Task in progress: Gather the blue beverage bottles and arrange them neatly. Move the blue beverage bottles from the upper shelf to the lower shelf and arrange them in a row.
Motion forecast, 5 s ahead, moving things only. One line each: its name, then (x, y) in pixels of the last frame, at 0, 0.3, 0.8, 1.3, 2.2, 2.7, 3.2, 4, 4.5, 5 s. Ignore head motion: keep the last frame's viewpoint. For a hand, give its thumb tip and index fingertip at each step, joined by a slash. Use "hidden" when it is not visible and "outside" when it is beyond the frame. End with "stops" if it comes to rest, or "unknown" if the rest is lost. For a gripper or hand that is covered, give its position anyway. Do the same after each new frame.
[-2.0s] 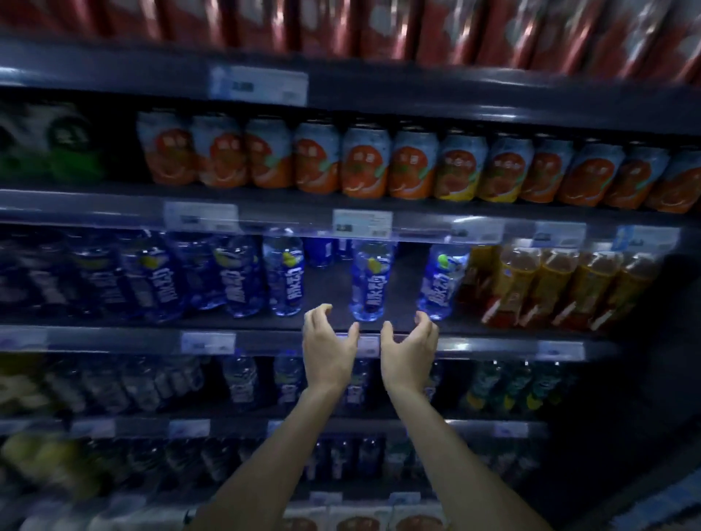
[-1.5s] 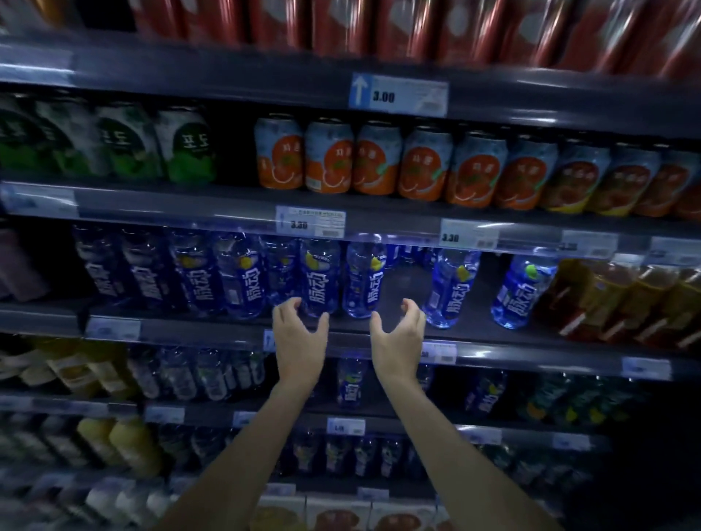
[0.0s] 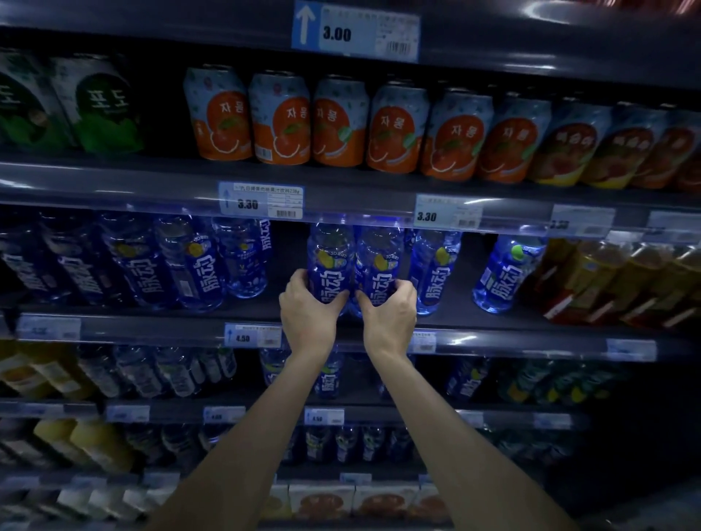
blue bottle with yellow fruit label: (330, 266) (344, 267) (343, 268) (341, 268) stops
blue bottle with lime label: (507, 273) (507, 273) (507, 273) (507, 273) (507, 273) (507, 273) (510, 268) (516, 268) (530, 283) (515, 348)
left hand: (348, 288)/(311, 273) (364, 289)/(325, 274) (358, 296)/(318, 277) (362, 297)/(324, 283) (359, 296)/(327, 281) (373, 305)/(329, 288) (446, 337)/(416, 319) (453, 340)/(420, 329) (446, 351)/(409, 333) (414, 376)/(384, 356)
right hand: (359, 290)/(390, 282) (371, 290)/(404, 284) (415, 299)/(438, 286) (415, 287)/(445, 276) (417, 296)/(446, 285) (448, 308)/(475, 294) (492, 295)/(531, 285) (493, 289)/(525, 277) (500, 303)/(536, 291) (481, 366)/(514, 352)

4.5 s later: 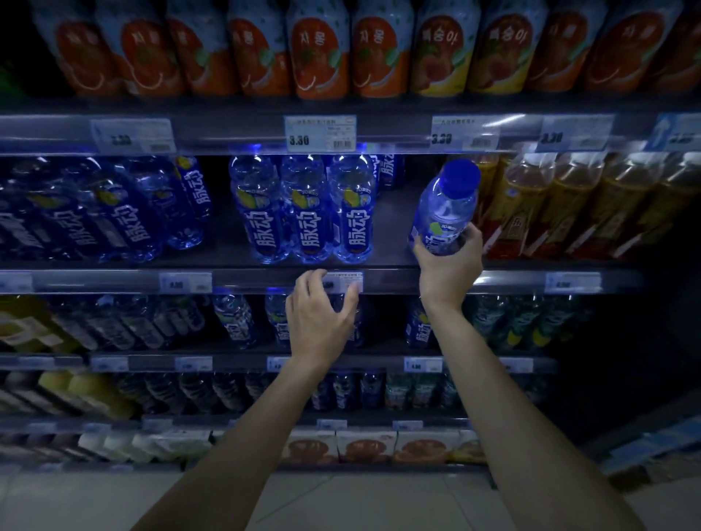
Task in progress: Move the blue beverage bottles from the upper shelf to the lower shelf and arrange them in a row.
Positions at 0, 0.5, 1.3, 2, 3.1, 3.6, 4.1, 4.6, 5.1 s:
blue bottle with lime label: (445, 212) (422, 276) (391, 311) (387, 309) (383, 314) stops
blue bottle with lime label: (234, 320) (234, 320) (234, 320) (234, 320) (236, 310) (253, 309) stops
blue bottle with lime label: (356, 326) (356, 326) (356, 326) (356, 326) (356, 326) (356, 326) (356, 326) (356, 326) (346, 312)
left hand: (354, 284)/(326, 271) (327, 310)/(307, 296) (311, 378)/(297, 365) (324, 355)/(312, 340) (250, 331)/(224, 320) (267, 332)/(249, 322) (270, 333)/(247, 320) (307, 357)/(299, 346) (326, 347)/(332, 318)
right hand: (416, 237)/(455, 222) (390, 298)/(426, 283) (375, 330)/(396, 319) (371, 330)/(387, 318) (276, 327)/(300, 312) (280, 333)/(302, 317) (280, 336)/(303, 317) (346, 341)/(365, 331) (341, 332)/(360, 323)

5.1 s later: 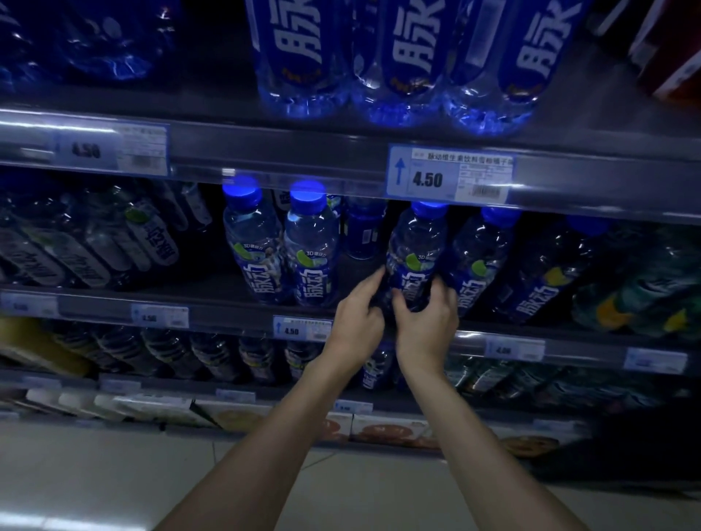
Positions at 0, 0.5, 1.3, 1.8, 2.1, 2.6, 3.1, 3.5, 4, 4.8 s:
blue bottle with lime label: (478, 263) (478, 263) (478, 263) (478, 263) (474, 264) (420, 259) (436, 267) stops
blue bottle with lime label: (414, 256) (390, 255) (368, 251) stops
blue bottle with yellow fruit label: (547, 272) (547, 272) (547, 272) (547, 272) (547, 272) (547, 272) (547, 272) (547, 274) (540, 268) (550, 335)
left hand: (371, 309)/(382, 266) (343, 319)/(336, 293) (255, 321)/(223, 298) (264, 323)/(229, 295) (264, 326)/(232, 299) (266, 328)/(232, 299) (300, 332)/(265, 307) (454, 362)/(417, 324) (481, 347)/(449, 312) (494, 334)/(454, 286)
right hand: (396, 288)/(425, 276) (376, 293)/(404, 277) (349, 290)/(388, 265) (448, 299)/(495, 291) (444, 290)/(474, 282) (398, 289)/(435, 276) (430, 305)/(467, 283) (516, 303)/(560, 292) (510, 297)/(549, 283) (516, 375)/(565, 338)

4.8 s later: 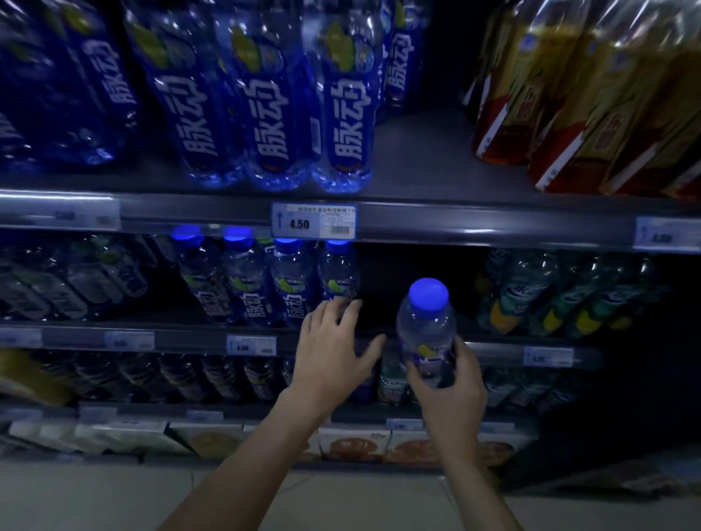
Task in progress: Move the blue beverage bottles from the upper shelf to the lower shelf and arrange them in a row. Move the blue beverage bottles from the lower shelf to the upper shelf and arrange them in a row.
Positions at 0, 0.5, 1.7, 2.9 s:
blue bottle with yellow fruit label: (427, 333) (464, 209) (424, 92) (421, 95)
left hand: (381, 334)/(357, 299) (373, 274)/(338, 195) (352, 240)/(323, 179) (346, 218)/(323, 179)
right hand: (407, 367)/(442, 335) (420, 265)/(458, 243) (394, 124)/(438, 108) (390, 145)/(443, 122)

